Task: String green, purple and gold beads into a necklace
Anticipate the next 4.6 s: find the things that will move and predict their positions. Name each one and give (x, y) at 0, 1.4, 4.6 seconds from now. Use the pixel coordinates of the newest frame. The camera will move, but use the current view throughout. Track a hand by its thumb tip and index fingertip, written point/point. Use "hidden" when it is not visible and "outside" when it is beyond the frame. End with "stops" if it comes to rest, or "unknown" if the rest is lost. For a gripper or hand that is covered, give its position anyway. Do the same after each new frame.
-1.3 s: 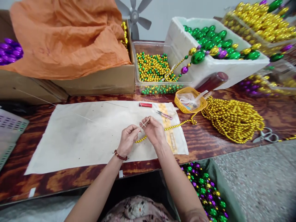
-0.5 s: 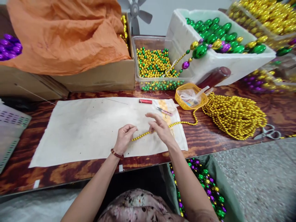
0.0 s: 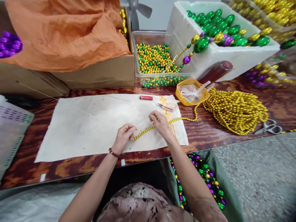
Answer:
short gold bead strand: (145, 131) (142, 152) (94, 143)
thin white thread: (86, 113) (18, 116) (29, 107)
left hand: (136, 127)/(136, 131) (129, 151)/(122, 156) (78, 139)/(77, 132)
right hand: (150, 116)/(149, 118) (149, 141)/(147, 139) (146, 134)/(144, 134)

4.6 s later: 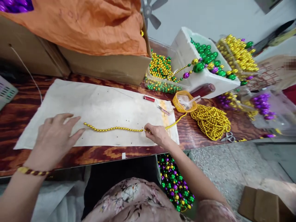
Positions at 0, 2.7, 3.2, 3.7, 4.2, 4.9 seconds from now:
short gold bead strand: (115, 128) (22, 99) stops
long gold bead strand: (181, 117) (183, 122) (181, 120) (178, 122) stops
pink thread snips: (163, 110) (163, 110) (164, 109) (164, 107) (168, 110) (156, 117)
left hand: (83, 125)/(79, 119) (71, 115)/(66, 110) (165, 104)/(162, 105) (150, 101)/(146, 102) (146, 101)/(143, 103) (142, 101)/(139, 103)
right hand: (148, 130)/(145, 129) (190, 103)/(188, 105) (168, 98)/(164, 102) (165, 109)/(165, 109) (171, 112)/(169, 110) (157, 118)/(156, 120)

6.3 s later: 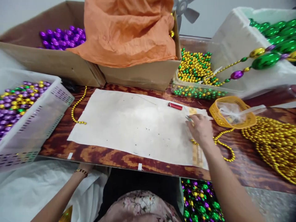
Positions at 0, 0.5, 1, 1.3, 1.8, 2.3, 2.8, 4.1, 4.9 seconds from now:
long beading needle: (148, 101) (148, 101) (152, 98) (154, 97) (145, 86) (106, 86) (108, 91) (146, 138) (145, 138)
thin white thread: hidden (145, 124) (151, 121) (157, 121) (151, 128) (151, 122) (151, 122) (147, 136) (144, 136)
white towel: (141, 128) (141, 128) (141, 128) (141, 128) (155, 125) (156, 131) (146, 129) stops
right hand: (185, 121)/(185, 119) (147, 122)/(148, 125) (152, 121)/(150, 123) (160, 118)/(160, 120) (154, 127)/(152, 129) (154, 122)/(152, 125) (153, 122)/(151, 124) (148, 140)/(149, 143) (147, 139)/(148, 141)

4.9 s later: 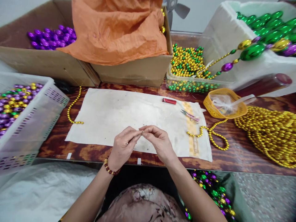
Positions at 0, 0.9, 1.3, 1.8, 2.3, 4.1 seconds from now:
long beading needle: (140, 131) (42, 131) outside (61, 156) (108, 145) (105, 139)
thin white thread: (140, 130) (56, 133) (15, 157) (52, 159) (103, 148) hidden
left hand: (139, 135)/(146, 134) (30, 141)/(35, 130) outside (7, 181)/(27, 170) (93, 150)/(99, 146) outside
right hand: (143, 133)/(144, 135) (154, 140)/(155, 144) (117, 150)/(118, 152) (73, 151)/(68, 146) (109, 144)/(110, 149) outside

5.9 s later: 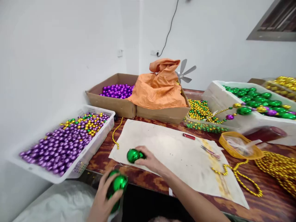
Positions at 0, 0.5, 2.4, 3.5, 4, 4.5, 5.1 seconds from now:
handful of large green beads: (117, 185) (142, 119) stops
handful of large green beads: (135, 155) (151, 131) (148, 127) stops
handful of purple beads: hidden hidden hidden (117, 100) (116, 95) (113, 79) (138, 128)
handful of purple beads: hidden hidden hidden (121, 100) (128, 101) (138, 102) (151, 132)
left hand: (123, 174)/(121, 164) (146, 124)/(143, 118) (119, 106)/(120, 103) (120, 104)/(119, 103) (118, 96)/(115, 96) (116, 81)/(113, 79) (140, 127)/(134, 123)
right hand: (134, 166)/(133, 155) (149, 136)/(150, 129) (121, 101)/(121, 98) (120, 102)/(120, 101) unknown

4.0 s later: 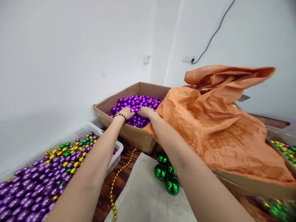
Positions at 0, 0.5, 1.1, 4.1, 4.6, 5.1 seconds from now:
handful of purple beads: (131, 112) (129, 94) (157, 186) (161, 194) stops
handful of purple beads: (145, 130) (167, 158) (180, 204) (187, 211) stops
handful of gold beads: hidden hidden hidden hidden (212, 171) (169, 214)
orange cloth: (217, 123) (217, 123) (217, 123) hidden hidden (252, 120)
left hand: (134, 114)/(130, 113) (134, 97)/(129, 93) (161, 186)/(151, 170) (213, 132)/(208, 125) (230, 178)/(215, 158) (172, 220)/(168, 203)

